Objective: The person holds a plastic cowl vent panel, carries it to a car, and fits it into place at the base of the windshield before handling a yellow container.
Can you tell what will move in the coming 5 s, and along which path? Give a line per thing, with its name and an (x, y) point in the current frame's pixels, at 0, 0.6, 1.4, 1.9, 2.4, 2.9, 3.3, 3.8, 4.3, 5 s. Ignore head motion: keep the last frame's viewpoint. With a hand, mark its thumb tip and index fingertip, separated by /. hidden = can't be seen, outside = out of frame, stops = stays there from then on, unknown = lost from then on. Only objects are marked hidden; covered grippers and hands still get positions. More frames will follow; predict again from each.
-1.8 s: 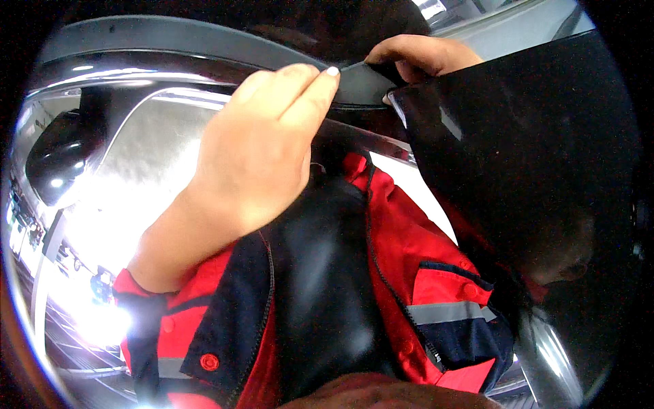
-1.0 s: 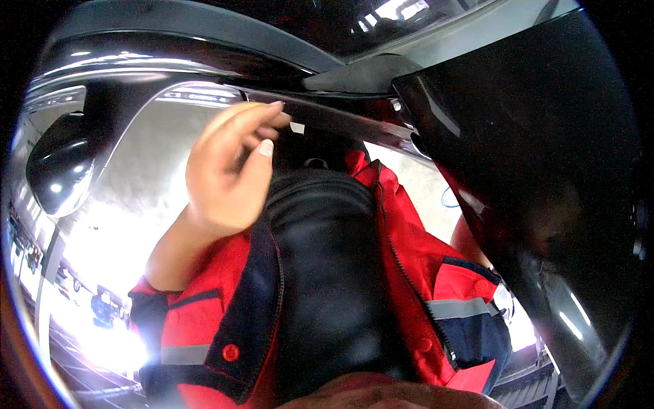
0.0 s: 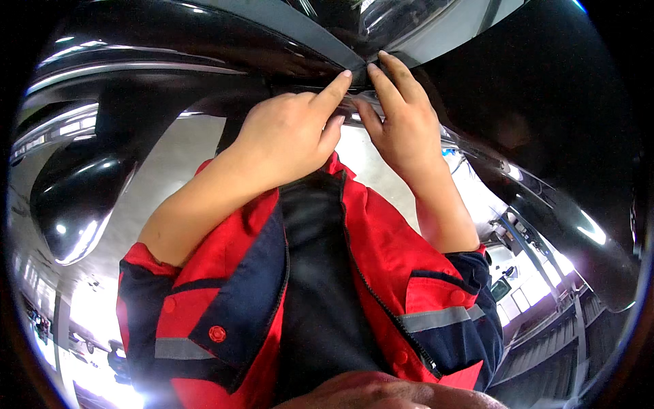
gray plastic cowl vent panel: (434, 36) (426, 41) (434, 36) (442, 40) (434, 43) (434, 37) (448, 41) hidden hidden (402, 65)
left hand: (334, 118)/(347, 75) (325, 105)/(340, 79) (336, 112)/(350, 72) (347, 126)/(355, 92) (352, 109)/(366, 83) (381, 95)/(394, 61) (392, 96)/(408, 63) (428, 94)/(434, 87) (426, 92)/(423, 80) (353, 117)/(368, 81)
right hand: (363, 103)/(374, 69) (360, 101)/(357, 78) (358, 102)/(371, 59) (377, 140)/(389, 115) (394, 128)/(415, 114) (408, 103)/(399, 102) (423, 118)/(419, 112) (432, 97)/(433, 99) (433, 96)/(435, 101) (420, 80)/(439, 48)

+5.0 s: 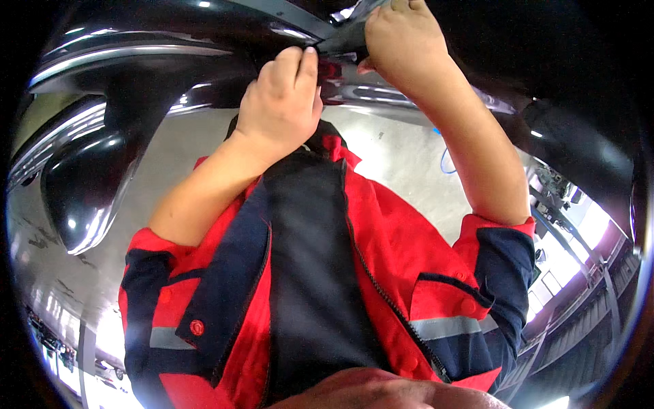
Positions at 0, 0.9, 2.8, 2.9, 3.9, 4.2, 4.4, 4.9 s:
gray plastic cowl vent panel: (349, 36) (395, 2) (349, 9) (350, 9) (395, 23) (407, 28) (415, 31) (415, 31)
left hand: (311, 90)/(313, 53) (319, 73)/(319, 52) (321, 29)/(329, 14) (329, 26)/(338, 10) outside (349, 2)/outside (324, 1)/outside unknown
right hand: (366, 42)/(376, 10) (348, 72)/(358, 37) (332, 89)/(337, 54) (334, 99)/(339, 65) (320, 82)/(327, 59) (371, 83)/(373, 67) (364, 82)/(363, 71) (341, 73)/(342, 67)

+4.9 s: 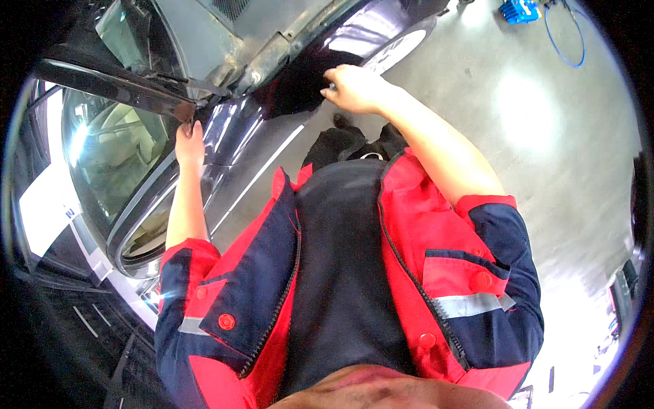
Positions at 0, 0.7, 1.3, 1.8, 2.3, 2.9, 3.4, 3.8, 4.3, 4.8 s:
gray plastic cowl vent panel: (230, 26) (225, 17) (243, 16) (244, 16) (241, 7) stops
left hand: (197, 124)/(188, 128) (291, 62)/(281, 64) (285, 66)/(270, 79) (286, 75)/(272, 83) (286, 72)/(271, 80) (345, 34)/(338, 43) (414, 110)/(407, 121) (426, 92)/(420, 101) (432, 79)/(424, 90) (339, 56)/(335, 69)
right hand: (323, 92)/(331, 82) outside (348, 19)/(362, 16) (350, 25)/(363, 25) (380, 13)/(387, 10) outside unknown

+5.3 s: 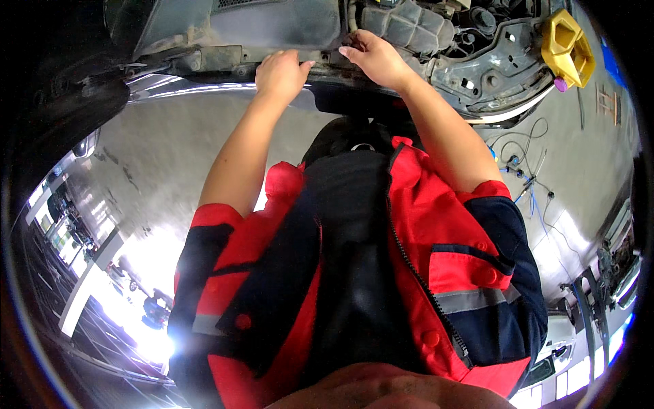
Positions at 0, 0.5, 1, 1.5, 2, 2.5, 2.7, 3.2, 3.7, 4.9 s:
gray plastic cowl vent panel: (261, 18) (260, 30) (266, 30) (259, 29) (260, 30) (257, 30) (256, 30) (257, 32) (259, 32) (254, 28)
right hand: (344, 49)/(353, 45) (347, 64)/(356, 63) (352, 58)/(357, 60) (342, 67)/(351, 61) (335, 61)/(336, 58) (325, 62)/(325, 59) (324, 65)/(326, 61) (335, 58)/(332, 48) (327, 61)/(327, 57) (333, 64)/(349, 62)

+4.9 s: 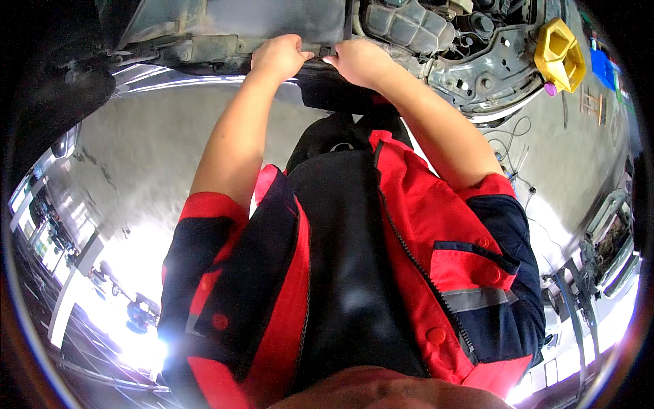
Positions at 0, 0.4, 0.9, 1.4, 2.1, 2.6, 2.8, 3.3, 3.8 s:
gray plastic cowl vent panel: (250, 16) (246, 8) outside outside outside stops
yellow cut-open plastic jug: (559, 55) (559, 55) (559, 55) (559, 55) (559, 55) (561, 63) (551, 53) (542, 67) (533, 64)
small clear plastic parts bag: hidden hidden hidden hidden hidden hidden (550, 66) (534, 82) (531, 80)
left hand: (311, 54)/(294, 52) (309, 54)/(297, 48) (307, 55)/(293, 54) (303, 70)/(292, 60) (374, 94)/(365, 84) (342, 125)/(329, 123) (309, 140)/(301, 141) (342, 105)/(334, 103) (353, 104)/(342, 103)
right hand: (330, 58)/(345, 56) (327, 56)/(324, 51) (322, 51)/(321, 51) (389, 105)/(399, 99) (488, 127)/(491, 122) (561, 86)/(554, 90) (552, 68)/(542, 71) (538, 96)/(531, 92) (534, 93)/(533, 90)

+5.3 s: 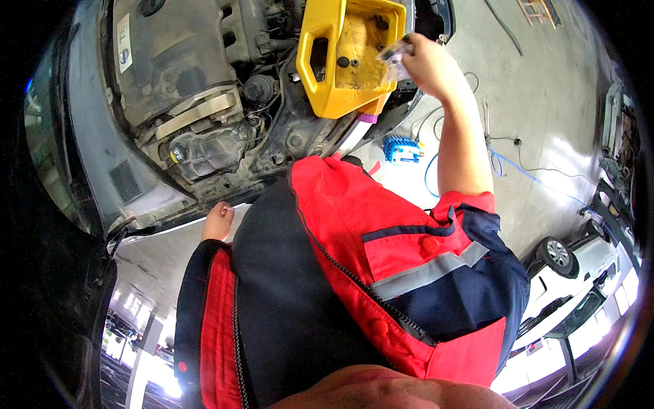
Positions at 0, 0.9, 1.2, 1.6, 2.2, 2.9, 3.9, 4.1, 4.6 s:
small clear plastic parts bag: (394, 59) (358, 61) (358, 61) (358, 61) (358, 61) (358, 61) hidden hidden hidden
left hand: (232, 208)/(228, 208) (232, 210)/(229, 211) (235, 209)/(230, 211) (239, 218)/(236, 217) (255, 234)/(251, 234) (260, 241)/(258, 240) (285, 265)/(285, 263) (298, 259)/(296, 256) (316, 269)/(320, 267)
right hand: (409, 53)/(409, 40) (349, 139)/(359, 134) (354, 144)/(355, 131) (344, 135)/(347, 122) (311, 168)/(309, 151) (334, 176)/(336, 161) (315, 194)/(321, 179) (318, 184)/(321, 173) (278, 206)/(277, 195)

